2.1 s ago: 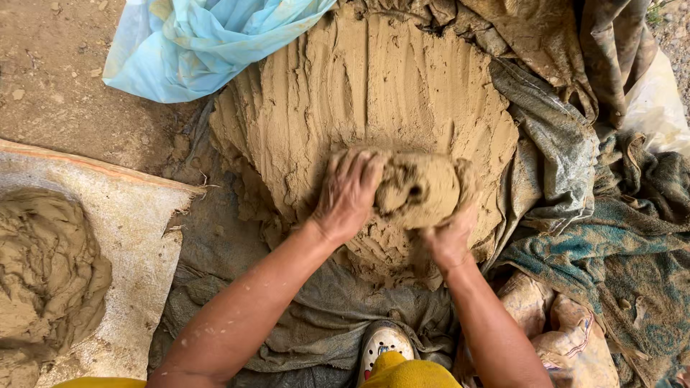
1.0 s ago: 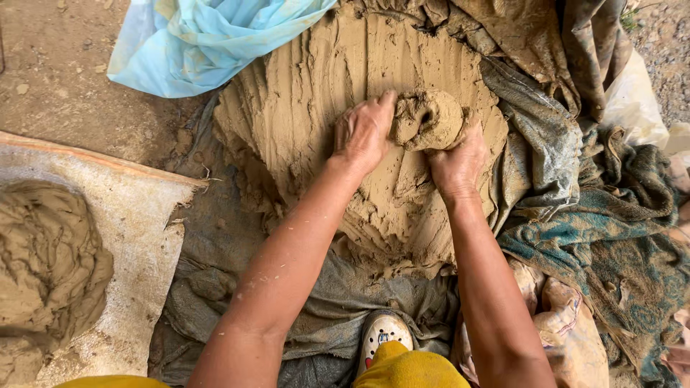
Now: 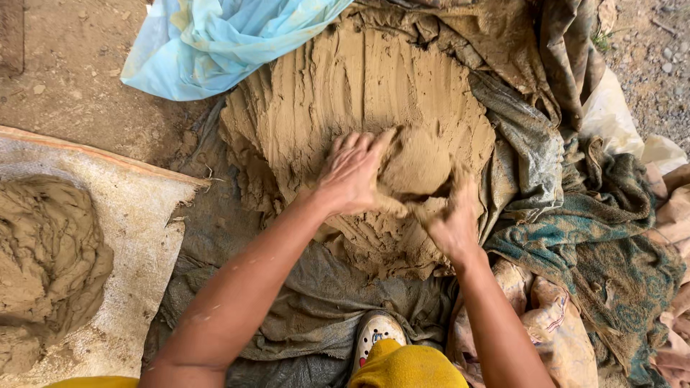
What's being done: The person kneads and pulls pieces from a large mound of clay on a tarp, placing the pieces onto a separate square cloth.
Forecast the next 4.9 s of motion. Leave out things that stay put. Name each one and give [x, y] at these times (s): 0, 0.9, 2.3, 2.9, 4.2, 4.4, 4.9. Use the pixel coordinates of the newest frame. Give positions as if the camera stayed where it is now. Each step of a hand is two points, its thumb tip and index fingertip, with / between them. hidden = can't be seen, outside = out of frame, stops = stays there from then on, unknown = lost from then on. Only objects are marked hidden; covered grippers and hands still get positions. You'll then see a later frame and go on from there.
lump of wet brown clay: [414, 164] [415, 202] [409, 194] [400, 222] hidden hidden hidden
left hand: [394, 212]/[390, 125] [378, 225]/[392, 148] [396, 192]/[407, 182] [345, 201]/[374, 176] outside outside outside
right hand: [408, 211]/[458, 161] [406, 244]/[455, 185] [422, 216]/[441, 194] [447, 251]/[429, 198] outside outside outside

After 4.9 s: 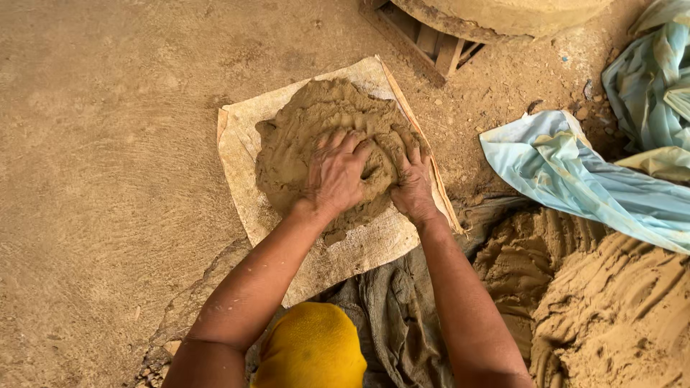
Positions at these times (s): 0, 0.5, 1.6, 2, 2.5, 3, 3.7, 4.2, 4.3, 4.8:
left hand: [377, 169]/[374, 136] [310, 263]/[297, 256] [343, 235]/[320, 181] [351, 217]/[327, 145] [351, 211]/[328, 144] [366, 174]/[346, 109] [337, 194]/[322, 164] [344, 153]/[324, 111] [330, 142]/[273, 83] [322, 184]/[279, 138]
right hand: [389, 184]/[372, 141] [390, 190]/[370, 146] [381, 146]/[402, 115] [355, 194]/[363, 200] [518, 188]/[517, 192] [401, 159]/[422, 153] [398, 164]/[417, 154] [432, 158]/[446, 144] [426, 142]/[450, 116] [367, 185]/[376, 158]

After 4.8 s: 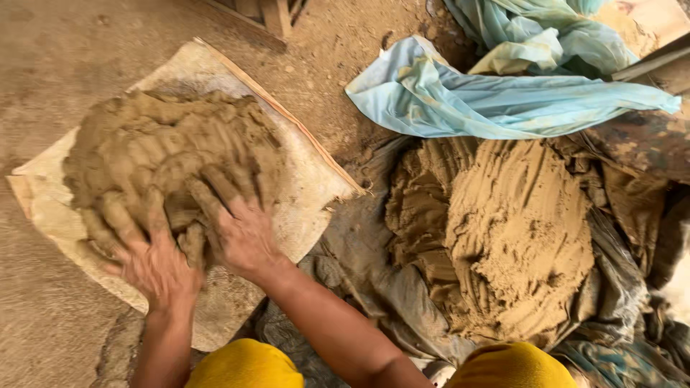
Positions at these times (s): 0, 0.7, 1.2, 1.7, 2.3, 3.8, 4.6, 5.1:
left hand: [171, 221]/[67, 197] [402, 259]/[416, 205] [461, 275]/[486, 248] [499, 360]/[501, 343] [491, 337]/[493, 323] [521, 249]/[519, 216] [496, 245]/[495, 221] [507, 294]/[527, 256]
right hand: [213, 206]/[202, 175] [629, 270]/[626, 251] [572, 315]/[585, 306] [542, 317]/[573, 313] [555, 319]/[554, 308] [532, 326]/[573, 314] [547, 321]/[548, 316] [543, 313]/[540, 323]

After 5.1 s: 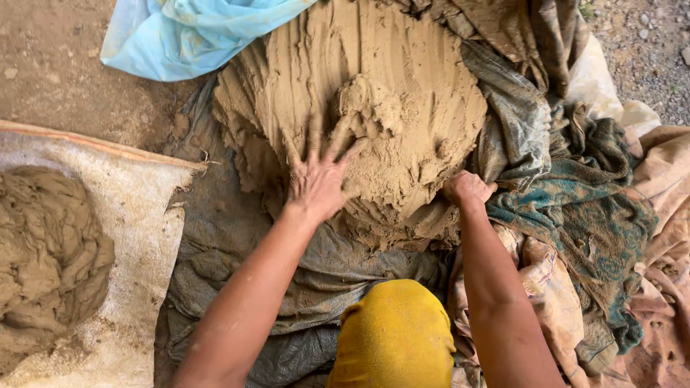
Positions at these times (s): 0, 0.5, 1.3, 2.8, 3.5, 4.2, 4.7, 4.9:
lump of wet brown clay: [369, 108] [369, 108] [369, 108] [383, 107] [387, 100] [381, 89] [375, 87] [367, 121]
left hand: [368, 195]/[369, 144] [360, 196]/[358, 142] [389, 252]/[410, 253] [342, 106]/[358, 69] [372, 134]/[344, 92] [344, 118]/[347, 68] [371, 119]/[348, 71] [354, 187]/[327, 115]
right hand: [454, 178]/[456, 188] [440, 244]/[453, 210] [391, 272]/[402, 267] [420, 99]/[416, 115] [417, 87]/[408, 80] [406, 106]/[401, 62] [387, 126]/[396, 65] [385, 177]/[392, 102]

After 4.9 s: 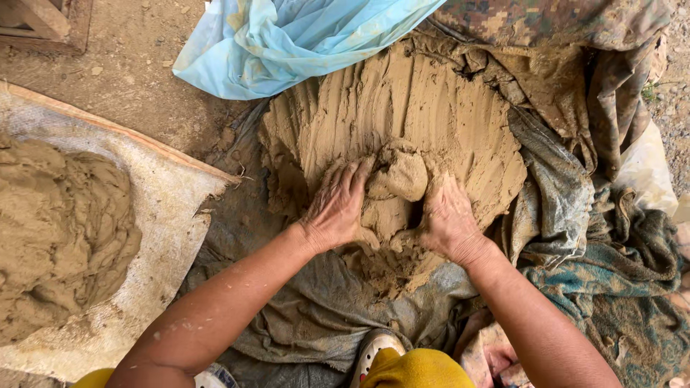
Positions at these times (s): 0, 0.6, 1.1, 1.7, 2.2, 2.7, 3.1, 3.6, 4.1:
lump of wet brown clay: [398, 175] [399, 159] [403, 152] [397, 175] [394, 167] [395, 147] [391, 197] [393, 141] [382, 180]
left hand: [372, 233]/[360, 160] [373, 203]/[358, 137] [372, 155]/[374, 137] [374, 210]/[375, 146] [371, 202]/[357, 140] [361, 144]/[362, 154] [376, 228]/[371, 135] [383, 166]/[365, 126] [363, 188]/[369, 153]
right hand: [406, 231]/[426, 162] [419, 198]/[426, 175] [436, 171]/[425, 142] [419, 207]/[435, 146] [425, 191]/[430, 140] [435, 157]/[423, 155] [391, 239]/[416, 189] [428, 156]/[416, 134] [420, 197]/[406, 170]

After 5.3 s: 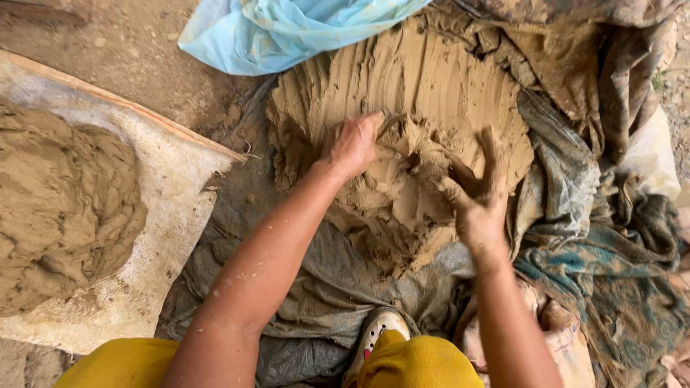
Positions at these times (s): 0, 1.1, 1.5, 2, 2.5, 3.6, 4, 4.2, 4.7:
lump of wet brown clay: [408, 153] [414, 166] [425, 165] [424, 199] [433, 262] [421, 173] [434, 122] [429, 135] [415, 163]
left hand: [367, 143]/[376, 136] [364, 152]/[375, 141] [362, 148]/[371, 135] [386, 198]/[344, 107] [386, 257]/[355, 220] [370, 189]/[390, 129] [390, 119]/[397, 113] [397, 155]/[393, 112] [380, 170]/[396, 124]
right hand: [426, 192]/[469, 139] [418, 216]/[475, 179] [480, 176]/[468, 172] [445, 233]/[471, 231] [476, 277]/[491, 279] [415, 213]/[450, 152] [469, 131]/[468, 119] [439, 160]/[458, 136] [418, 194]/[440, 143]

